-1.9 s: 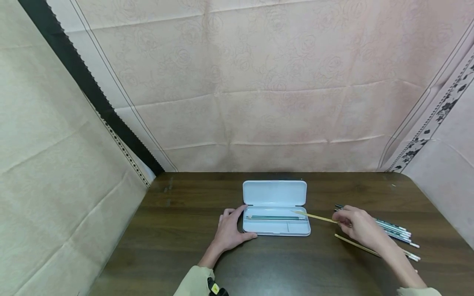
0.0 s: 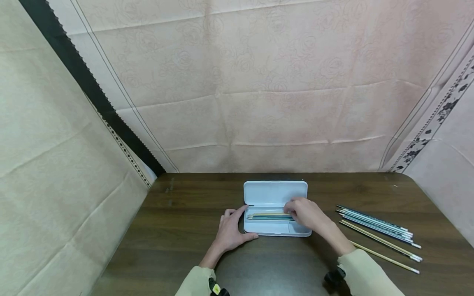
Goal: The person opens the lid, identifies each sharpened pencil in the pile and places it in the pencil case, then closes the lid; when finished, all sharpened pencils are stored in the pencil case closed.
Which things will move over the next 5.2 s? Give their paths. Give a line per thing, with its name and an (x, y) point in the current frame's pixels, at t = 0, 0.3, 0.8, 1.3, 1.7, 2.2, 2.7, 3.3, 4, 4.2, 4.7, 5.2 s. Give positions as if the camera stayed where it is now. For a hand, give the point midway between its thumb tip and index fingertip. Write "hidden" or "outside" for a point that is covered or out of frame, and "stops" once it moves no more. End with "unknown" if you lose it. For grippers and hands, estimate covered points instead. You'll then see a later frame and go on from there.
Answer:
right hand: (286, 214) (285, 215) (297, 211) (338, 214) (369, 225) (388, 232) (391, 233) (390, 233) (390, 236) (389, 236) (390, 235) (385, 234)

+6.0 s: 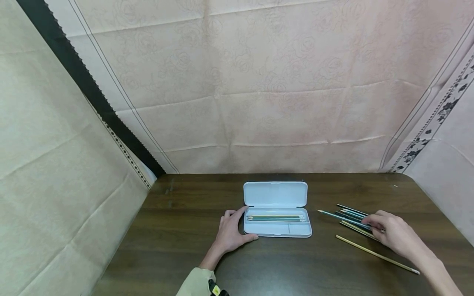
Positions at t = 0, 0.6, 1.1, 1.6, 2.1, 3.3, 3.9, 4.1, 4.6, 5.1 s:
teal sharpened pencil: (348, 220) (324, 218) (305, 215) (289, 214) (277, 216) stops
right hand: (365, 227) (337, 221) (316, 218) (302, 217) (291, 217) (328, 212) (365, 222) (371, 224) (380, 225) (384, 226)

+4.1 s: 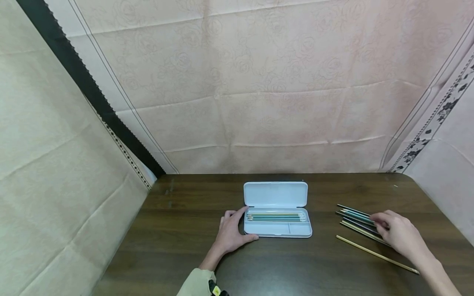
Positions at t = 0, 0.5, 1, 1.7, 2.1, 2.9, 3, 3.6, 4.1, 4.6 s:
teal sharpened pencil: (366, 220) (366, 220) (366, 220) (374, 223) (375, 223) (371, 221) (371, 221) (370, 220) (364, 219) (347, 219)
right hand: (371, 224) (380, 225) (384, 226) (383, 226) (383, 227) (381, 227) (381, 227) (382, 227) (374, 226) (358, 224)

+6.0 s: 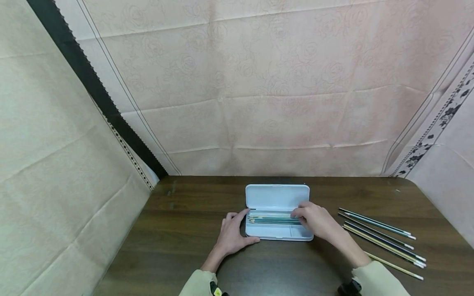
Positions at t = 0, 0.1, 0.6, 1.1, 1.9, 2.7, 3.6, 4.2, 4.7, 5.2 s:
right hand: (293, 220) (291, 221) (286, 222) (296, 216) (363, 223) (385, 229) (387, 232) stops

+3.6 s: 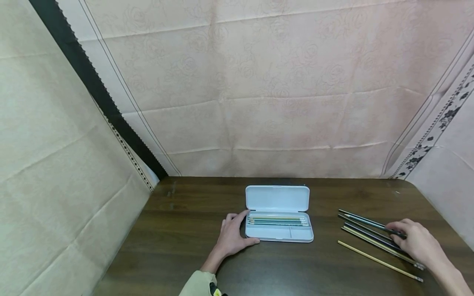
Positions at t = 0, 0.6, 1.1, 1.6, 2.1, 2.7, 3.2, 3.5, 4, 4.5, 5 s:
teal sharpened pencil: (378, 227) (378, 227) (377, 226) (376, 226) (371, 224) (347, 222) (328, 220) (316, 219) (296, 216) (281, 218) (278, 218)
right hand: (387, 233) (387, 233) (388, 233) (388, 234) (382, 232) (360, 227) (337, 224) (324, 222) (305, 219) (294, 220) (286, 221)

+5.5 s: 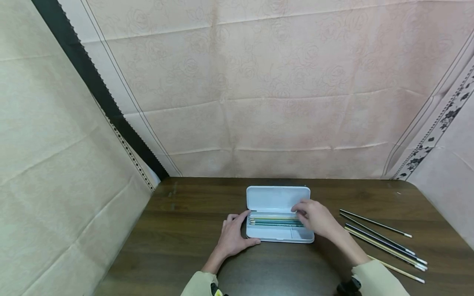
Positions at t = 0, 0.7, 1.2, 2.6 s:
left hand: (254, 225) (254, 224) (253, 223) (253, 214)
right hand: (293, 214) (308, 191) (307, 194) (307, 218)

